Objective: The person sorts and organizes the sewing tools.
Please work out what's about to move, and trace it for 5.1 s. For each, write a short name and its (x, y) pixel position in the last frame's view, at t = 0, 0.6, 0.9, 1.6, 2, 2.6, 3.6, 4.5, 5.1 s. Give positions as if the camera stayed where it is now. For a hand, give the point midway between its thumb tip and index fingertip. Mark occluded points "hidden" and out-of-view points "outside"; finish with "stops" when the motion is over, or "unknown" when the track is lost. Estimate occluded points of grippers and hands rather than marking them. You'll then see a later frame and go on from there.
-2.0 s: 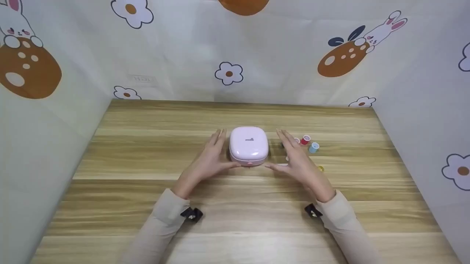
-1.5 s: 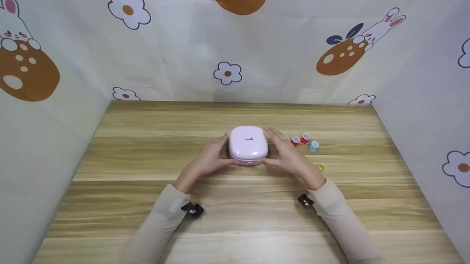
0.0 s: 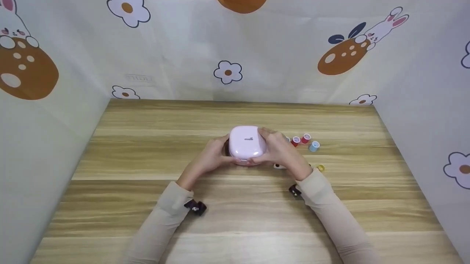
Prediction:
pale pink hinged sewing box: (248, 145) (248, 145) (247, 145) (248, 144) (248, 144) (248, 143) (248, 141) (248, 133) (249, 131)
right hand: (251, 148) (251, 145) (250, 145) (250, 141) (251, 143) (259, 140) (260, 122) (257, 105) (256, 106)

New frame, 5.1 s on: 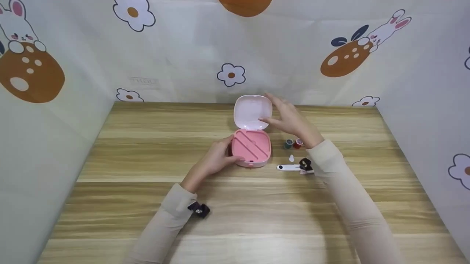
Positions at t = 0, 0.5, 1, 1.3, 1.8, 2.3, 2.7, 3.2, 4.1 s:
pink divider tray: (251, 147) (251, 147) (251, 146) (251, 146) (252, 146) (253, 146) (261, 145) (276, 144) (310, 138)
right hand: (260, 108) (260, 129) (250, 147) (248, 148) (248, 148) (251, 146) (258, 147) (274, 146) (309, 140)

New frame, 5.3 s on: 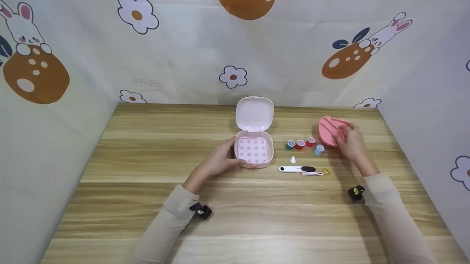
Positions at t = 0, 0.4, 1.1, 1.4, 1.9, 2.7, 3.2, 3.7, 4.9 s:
light blue thread spool: (319, 150) (319, 150) (319, 150) (319, 150) (318, 150) (320, 148) (315, 140) (303, 136) (274, 137)
right hand: (335, 133) (333, 135) (334, 138) (329, 141) (320, 149) (319, 148) (315, 141) (303, 135) (274, 137)

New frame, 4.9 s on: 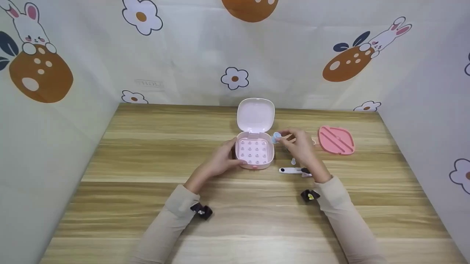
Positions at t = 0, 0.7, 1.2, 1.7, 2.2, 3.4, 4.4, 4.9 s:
light blue thread spool: (275, 138) (267, 139) (264, 140) stops
right hand: (275, 138) (266, 139) (263, 140) (261, 141) (262, 141) (261, 142) (268, 142) (283, 143)

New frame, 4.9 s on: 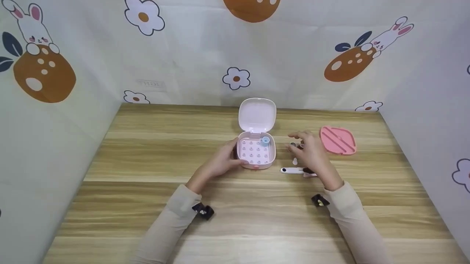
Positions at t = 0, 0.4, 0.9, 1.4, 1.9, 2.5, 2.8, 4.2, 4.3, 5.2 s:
red thread spool: (312, 144) (312, 144) (312, 144) (312, 144) (312, 144) (312, 144) (313, 143) (297, 136) (296, 136) (273, 135)
right hand: (285, 143) (298, 142) (308, 141) (312, 142) (313, 144) (312, 145) (312, 145) (297, 137) (296, 137) (274, 137)

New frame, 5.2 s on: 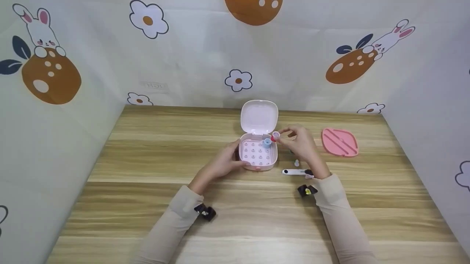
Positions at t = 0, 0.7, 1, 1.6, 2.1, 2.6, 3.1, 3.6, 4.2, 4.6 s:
red thread spool: (275, 136) (264, 138) (262, 139) (261, 139) stops
right hand: (275, 138) (264, 140) (262, 140) (261, 140) (259, 142) (260, 143) (263, 142) (279, 141) (299, 142) (301, 143)

